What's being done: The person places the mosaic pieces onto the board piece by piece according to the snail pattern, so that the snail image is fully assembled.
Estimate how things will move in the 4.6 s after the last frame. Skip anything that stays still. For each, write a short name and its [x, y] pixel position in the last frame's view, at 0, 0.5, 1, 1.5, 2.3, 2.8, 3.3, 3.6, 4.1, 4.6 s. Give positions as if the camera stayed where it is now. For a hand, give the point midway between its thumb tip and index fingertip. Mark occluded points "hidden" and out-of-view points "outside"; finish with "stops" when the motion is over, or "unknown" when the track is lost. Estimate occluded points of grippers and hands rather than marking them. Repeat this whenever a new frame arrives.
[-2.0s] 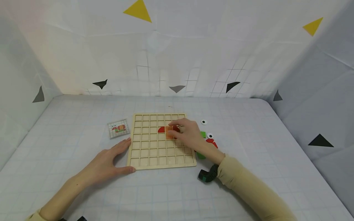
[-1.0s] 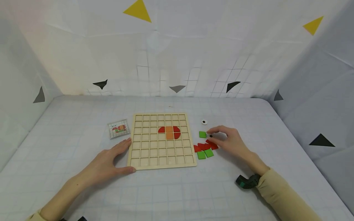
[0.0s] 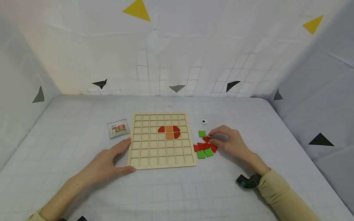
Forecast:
red quarter-circle tile: [206, 140] [205, 140] [202, 139] [197, 138] [194, 135] [194, 133] [183, 134] [176, 135] [166, 135] [162, 135]
right hand: [214, 139] [212, 141] [209, 140] [201, 139] [199, 137] [198, 135] [187, 135] [181, 136] [171, 136] [166, 136]

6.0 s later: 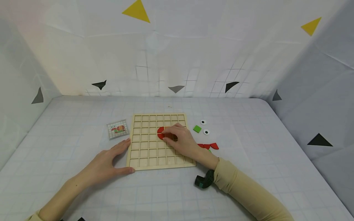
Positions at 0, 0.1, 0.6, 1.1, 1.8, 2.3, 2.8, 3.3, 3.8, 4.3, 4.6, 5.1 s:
red quarter-circle tile: [196, 150] [196, 150] [196, 150] [196, 150] [196, 150] [196, 149] [197, 144] [197, 143] [197, 142] [197, 140] [195, 136] [183, 133]
right hand: [166, 137] [166, 137] [166, 137] [175, 133] [203, 142] [202, 147] [201, 145] [201, 144] [202, 143] [200, 141] [198, 137] [187, 134]

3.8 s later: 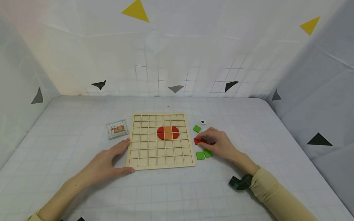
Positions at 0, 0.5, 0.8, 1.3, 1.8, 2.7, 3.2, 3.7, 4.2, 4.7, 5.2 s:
red quarter-circle tile: [197, 141] [196, 140] [195, 135] [182, 133] [178, 138] [177, 142] stops
green square tile: [200, 156] [200, 156] [200, 156] [200, 156] [200, 156] [200, 156] [200, 156] [200, 156] [200, 156] [200, 152] [200, 145]
right hand: [201, 142] [200, 141] [198, 137] [186, 134] [182, 140] [181, 143] [181, 143] [183, 142] [203, 144] [204, 150] [205, 146]

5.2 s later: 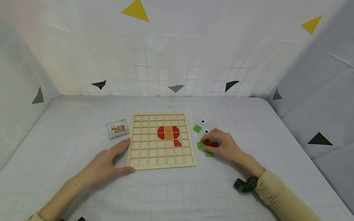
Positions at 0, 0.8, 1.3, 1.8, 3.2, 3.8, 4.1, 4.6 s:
green square tile: [201, 145] [200, 141] [186, 139] [173, 138] [169, 142] stops
right hand: [206, 146] [205, 142] [191, 140] [178, 139] [173, 143] [173, 144] [173, 143] [175, 141]

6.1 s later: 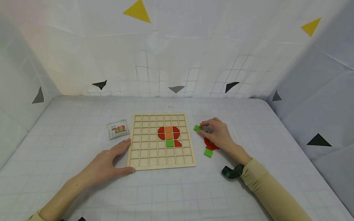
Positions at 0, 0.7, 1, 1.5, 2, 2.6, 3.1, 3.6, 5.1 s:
green square tile: [197, 128] [197, 128] [197, 128] [191, 129] [182, 134] [170, 141] [161, 143] stops
right hand: [203, 130] [204, 129] [204, 129] [198, 130] [188, 135] [175, 141] [167, 144] [167, 145] [204, 136]

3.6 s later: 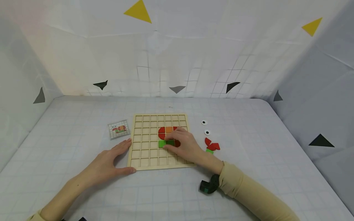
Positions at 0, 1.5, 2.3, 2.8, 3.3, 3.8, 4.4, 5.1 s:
red quarter-circle tile: [208, 142] hidden [207, 139] [208, 138] [208, 137] [208, 136] [191, 137] [168, 143]
right hand: [167, 145] [205, 137] [211, 140] [213, 139] [214, 138] [213, 137] [197, 139] [173, 144]

